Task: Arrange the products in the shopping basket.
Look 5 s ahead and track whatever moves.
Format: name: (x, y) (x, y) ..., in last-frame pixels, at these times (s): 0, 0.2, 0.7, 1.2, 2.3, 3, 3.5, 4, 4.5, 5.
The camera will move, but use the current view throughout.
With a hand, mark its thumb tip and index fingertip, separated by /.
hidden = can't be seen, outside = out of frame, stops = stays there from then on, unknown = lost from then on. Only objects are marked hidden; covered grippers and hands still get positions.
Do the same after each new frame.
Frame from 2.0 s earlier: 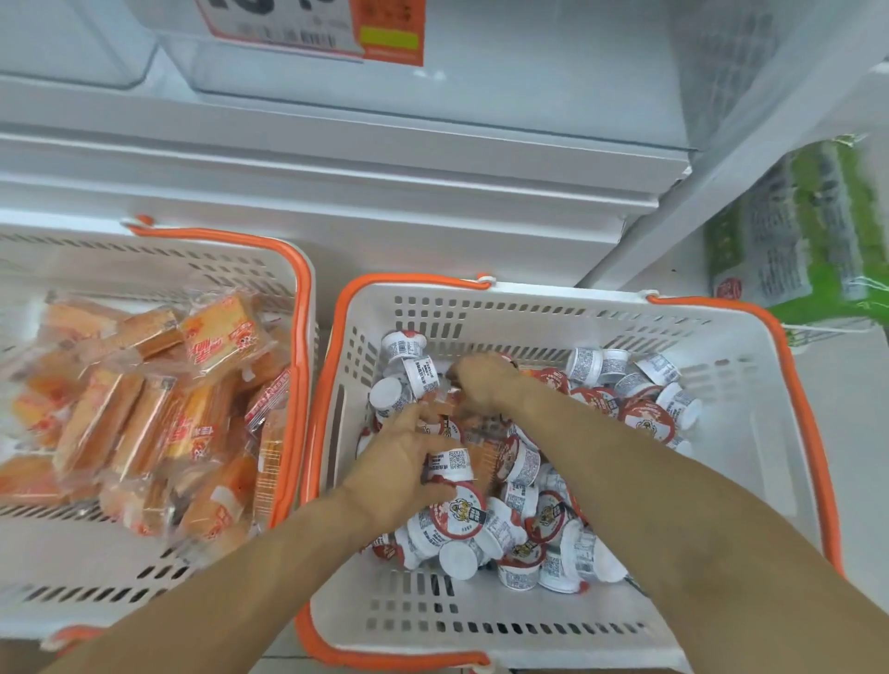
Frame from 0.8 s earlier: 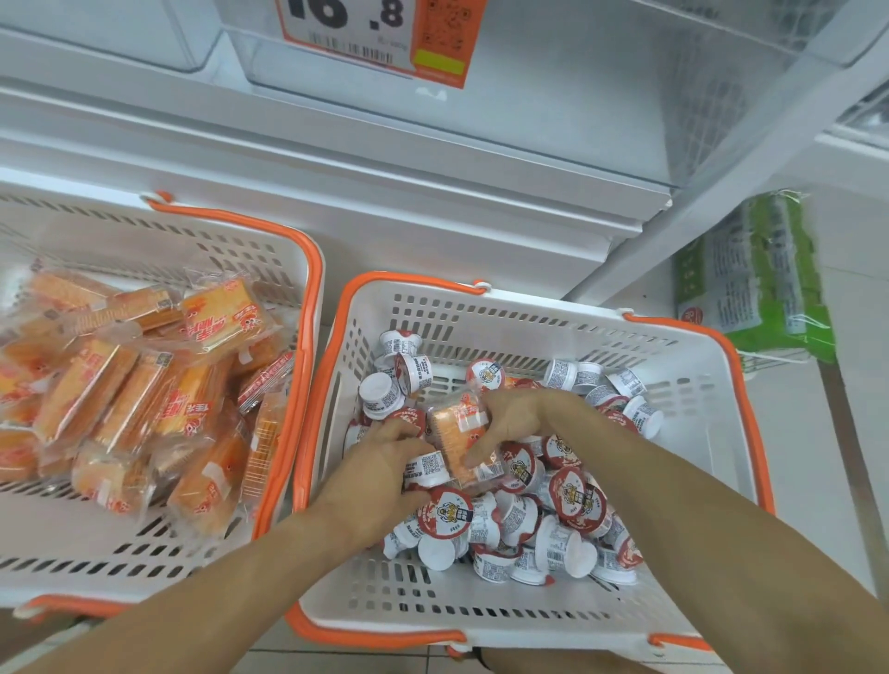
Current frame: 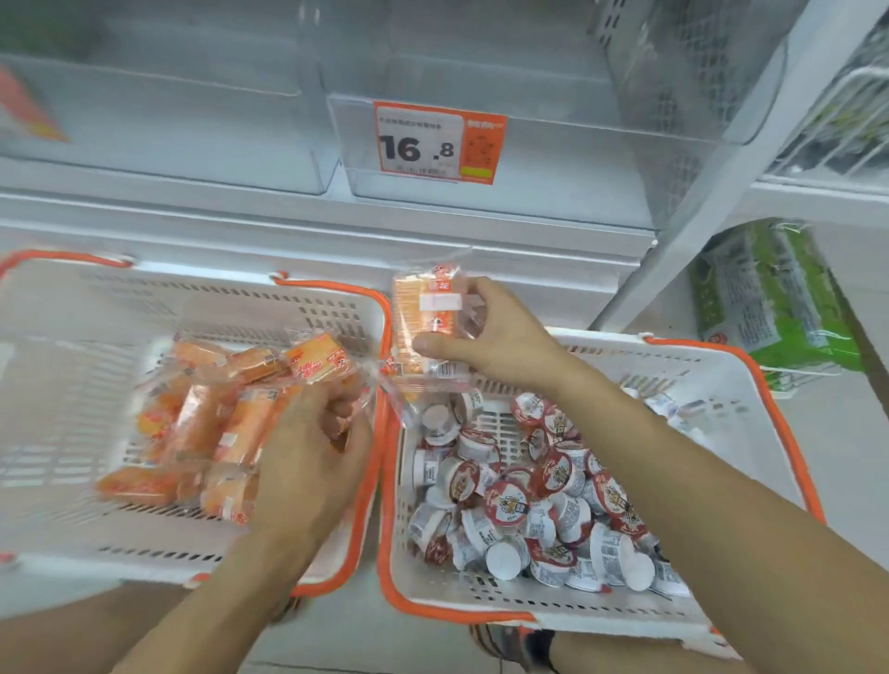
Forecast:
orange snack packet: (428, 322) (311, 372) (237, 406) stops
orange snack packet: hidden hidden hidden hidden (575, 502) (575, 502) (566, 498) (556, 496) (561, 472) (478, 393)
pile of small white cups with red lids: (535, 493) (535, 493) (547, 485) (562, 477) (570, 475) (561, 474) (563, 471) (573, 476) (571, 479) (570, 486)
left hand: (366, 410)/(363, 396) (279, 411)/(260, 387) (431, 475)/(420, 442) (579, 527)/(555, 455) (527, 483)/(519, 463) (494, 470)/(486, 439) (554, 498)/(541, 469) (559, 513)/(527, 474) (553, 486)/(515, 467) (484, 406)/(438, 400)
right hand: (409, 344)/(441, 289) (319, 368)/(352, 308) (537, 488)/(531, 448) (587, 503)/(571, 467) (557, 532)/(538, 459) (588, 567)/(554, 484) (610, 521)/(584, 480) (637, 497)/(610, 453) (623, 493)/(605, 449) (551, 453)/(549, 424)

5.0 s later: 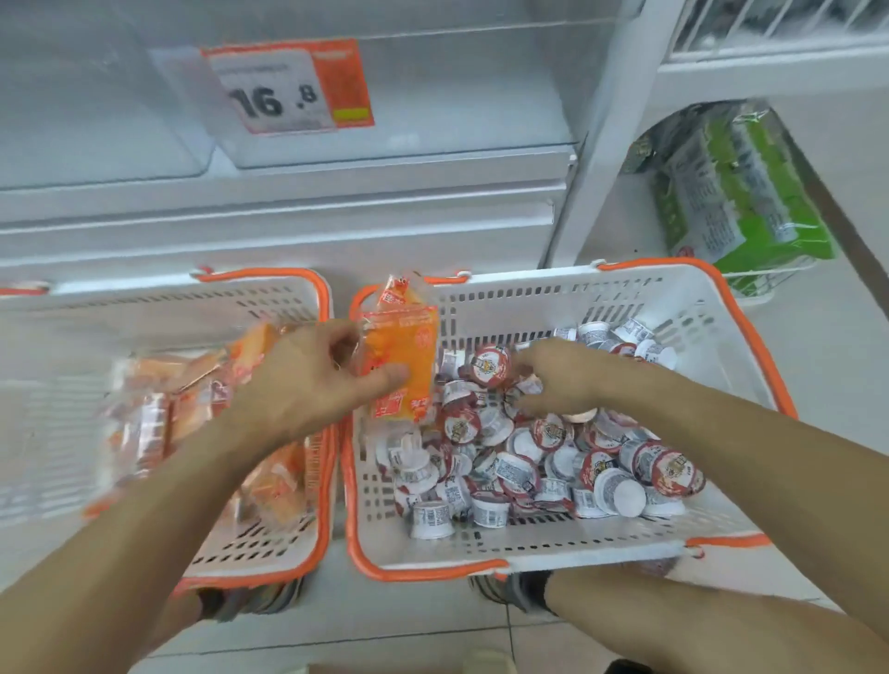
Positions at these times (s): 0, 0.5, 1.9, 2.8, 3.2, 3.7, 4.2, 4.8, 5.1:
orange snack packet: (397, 354) (225, 380) (275, 387) stops
orange snack packet: hidden hidden (385, 406) (409, 407) (431, 342) (157, 422) hidden hidden hidden
pile of small white cups with red lids: (535, 431) (506, 433) (520, 423) (520, 425) (520, 425) (520, 425) (531, 428) (526, 432) (527, 434)
left hand: (412, 366)/(370, 370) (239, 416)/(194, 381) (361, 429)/(362, 379) (359, 430)/(364, 391) (363, 430)/(359, 381) (390, 482)/(395, 447) (502, 390)/(492, 327) (501, 410)/(493, 341) (524, 403)/(503, 351)
right hand: (513, 402)/(511, 372) (411, 415)/(409, 373) (445, 415)/(429, 392) (415, 400)/(441, 379) (436, 356)/(447, 332) (443, 332)/(450, 322) (520, 435)/(481, 382) (518, 376)/(514, 332) (544, 383)/(547, 361)

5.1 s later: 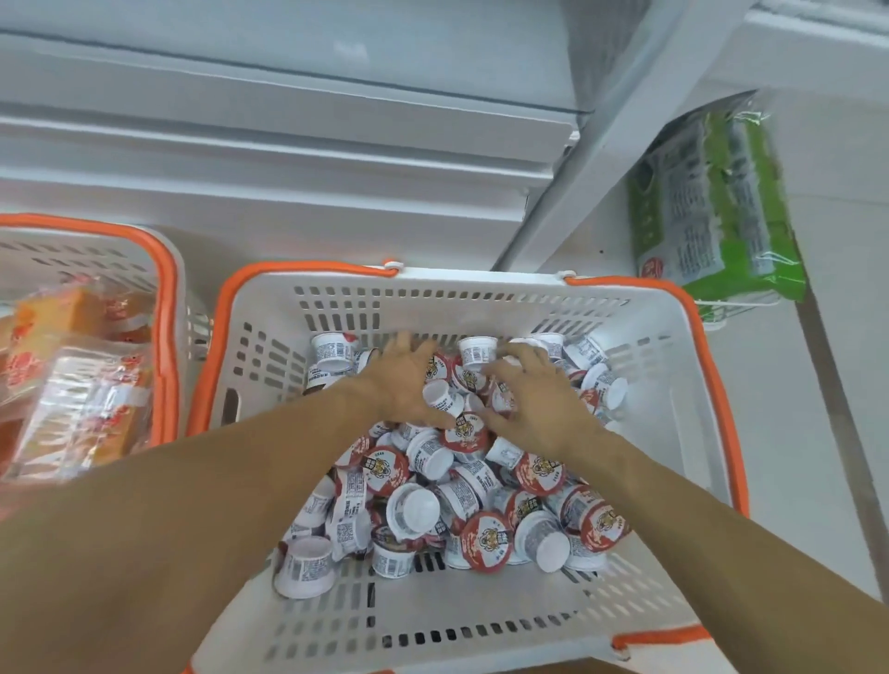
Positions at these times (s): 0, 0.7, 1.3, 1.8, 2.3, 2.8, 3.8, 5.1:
orange snack packet: hidden hidden hidden hidden (468, 371) (461, 374) (447, 379) (470, 392)
pile of small white cups with red lids: (451, 459) (445, 461) (444, 467) (445, 464) (454, 462) (446, 465) (441, 466) (428, 463)
left hand: (453, 426)/(437, 353) (380, 427)/(376, 369) (378, 456)/(390, 421) (465, 425)/(480, 339) (434, 457)/(461, 392) (411, 452)/(411, 434) (431, 423)/(435, 397) (434, 412)/(437, 397)
right hand: (479, 407)/(487, 377) (449, 421)/(493, 355) (478, 398)/(493, 364) (444, 457)/(469, 369) (459, 496)/(468, 470) (436, 403)/(465, 357) (456, 405)/(458, 357) (479, 415)/(498, 416)

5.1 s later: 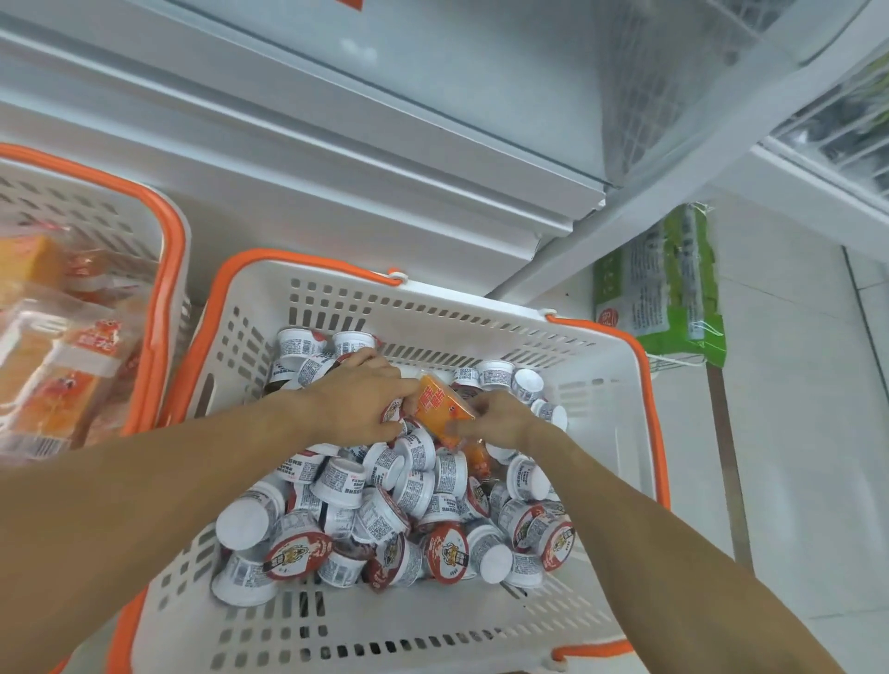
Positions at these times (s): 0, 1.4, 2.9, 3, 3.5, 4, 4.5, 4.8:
orange snack packet: (442, 407) outside stops
orange snack packet: hidden hidden (495, 398) (496, 397) (497, 399) (489, 393) (343, 488) (387, 501)
pile of small white cups with red lids: (396, 472) (411, 502) (411, 468) (411, 464) (408, 465) (441, 504) (418, 506) (415, 490)
left hand: (405, 423)/(409, 408) (231, 411)/(234, 375) (475, 447)/(495, 410) (462, 446)/(493, 408) (457, 432)/(482, 397) (520, 421)/(495, 366) (389, 512)/(341, 460) (404, 505)/(392, 502)
right hand: (443, 430)/(460, 433) (465, 415)/(478, 382) (499, 404)/(508, 400) (486, 398)/(501, 407) (484, 409)/(501, 393) (501, 369)/(505, 360) (398, 569)/(412, 470) (441, 581)/(421, 489)

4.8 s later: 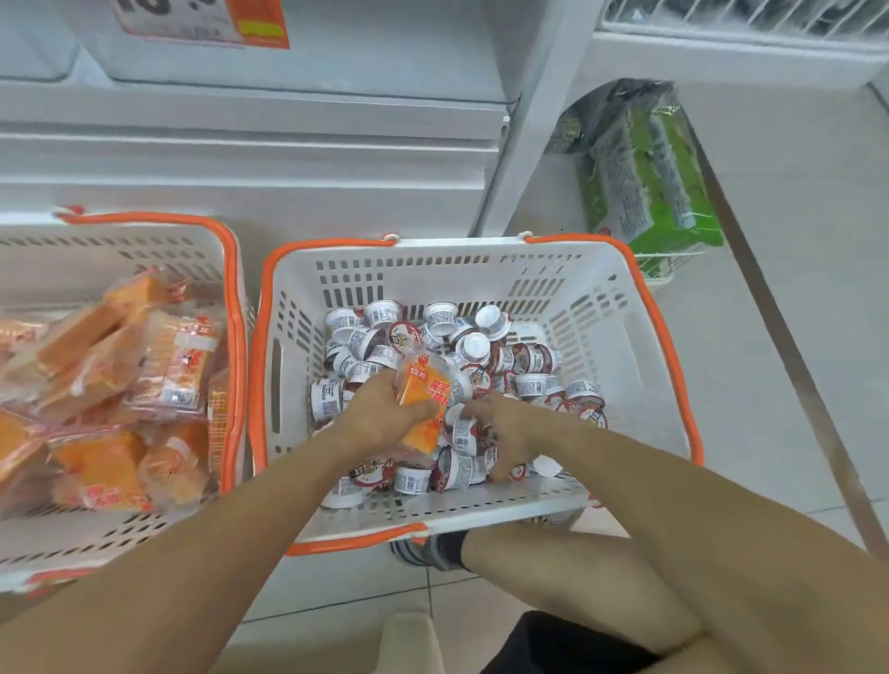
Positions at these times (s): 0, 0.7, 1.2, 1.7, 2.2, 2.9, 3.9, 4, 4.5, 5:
orange snack packet: (424, 403) (434, 386) (421, 391) (414, 396) (410, 410) (398, 409) (397, 418) (398, 417) (395, 418) (364, 364)
orange snack packet: hidden hidden hidden hidden hidden hidden hidden hidden (493, 424) (402, 290)
left hand: (437, 404)/(427, 403) (453, 378)/(441, 379) (439, 385)/(432, 389) (433, 390)/(422, 391) (426, 402)/(413, 407) (418, 400)/(411, 401) (413, 402)/(404, 406) (412, 402)/(402, 407) (411, 404)/(399, 405) (339, 313)/(370, 323)
right hand: (496, 478)/(466, 415) (473, 430)/(480, 404) (506, 417)/(489, 383) (486, 443)/(484, 419) (516, 478)/(481, 436) (483, 448)/(481, 408) (472, 418)/(486, 403) (471, 415)/(484, 404) (486, 416)/(497, 422) (411, 318)/(409, 280)

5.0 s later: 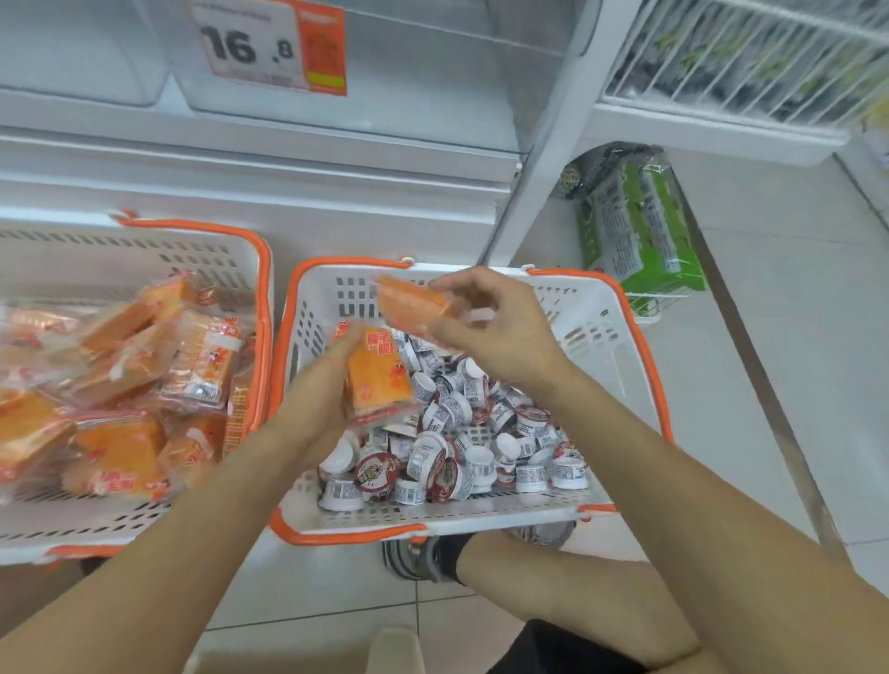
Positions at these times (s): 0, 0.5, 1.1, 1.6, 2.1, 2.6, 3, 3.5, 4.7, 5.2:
orange snack packet: (376, 372) (105, 301) (101, 331) (101, 331) (101, 331) (101, 331) (101, 331) (101, 331) (101, 331) hidden
orange snack packet: (417, 307) (37, 288) (77, 284) (77, 284) (77, 284) (77, 284) (77, 284) (77, 284) hidden hidden
pile of small white cups with red lids: (451, 431) (451, 431) (451, 431) (454, 411) (438, 410) (455, 409) (456, 411) (455, 407) (447, 409) (444, 409)
left hand: (363, 321)/(387, 334) (77, 287)/(72, 289) (250, 285)/(235, 257) (374, 484)/(392, 392) (373, 387)/(366, 373) (401, 416)/(376, 440) (386, 505)/(397, 417) (394, 361)/(390, 347) (432, 414)/(435, 361) (469, 399)/(452, 351)
right hand: (429, 329)/(430, 295) (121, 394)/(99, 323) (384, 338)/(384, 326) (396, 493)/(392, 393) (447, 411)/(458, 365) (403, 470)/(386, 400) (483, 415)/(484, 374) (411, 479)/(416, 391) (520, 428)/(538, 390) (487, 462)/(520, 406)

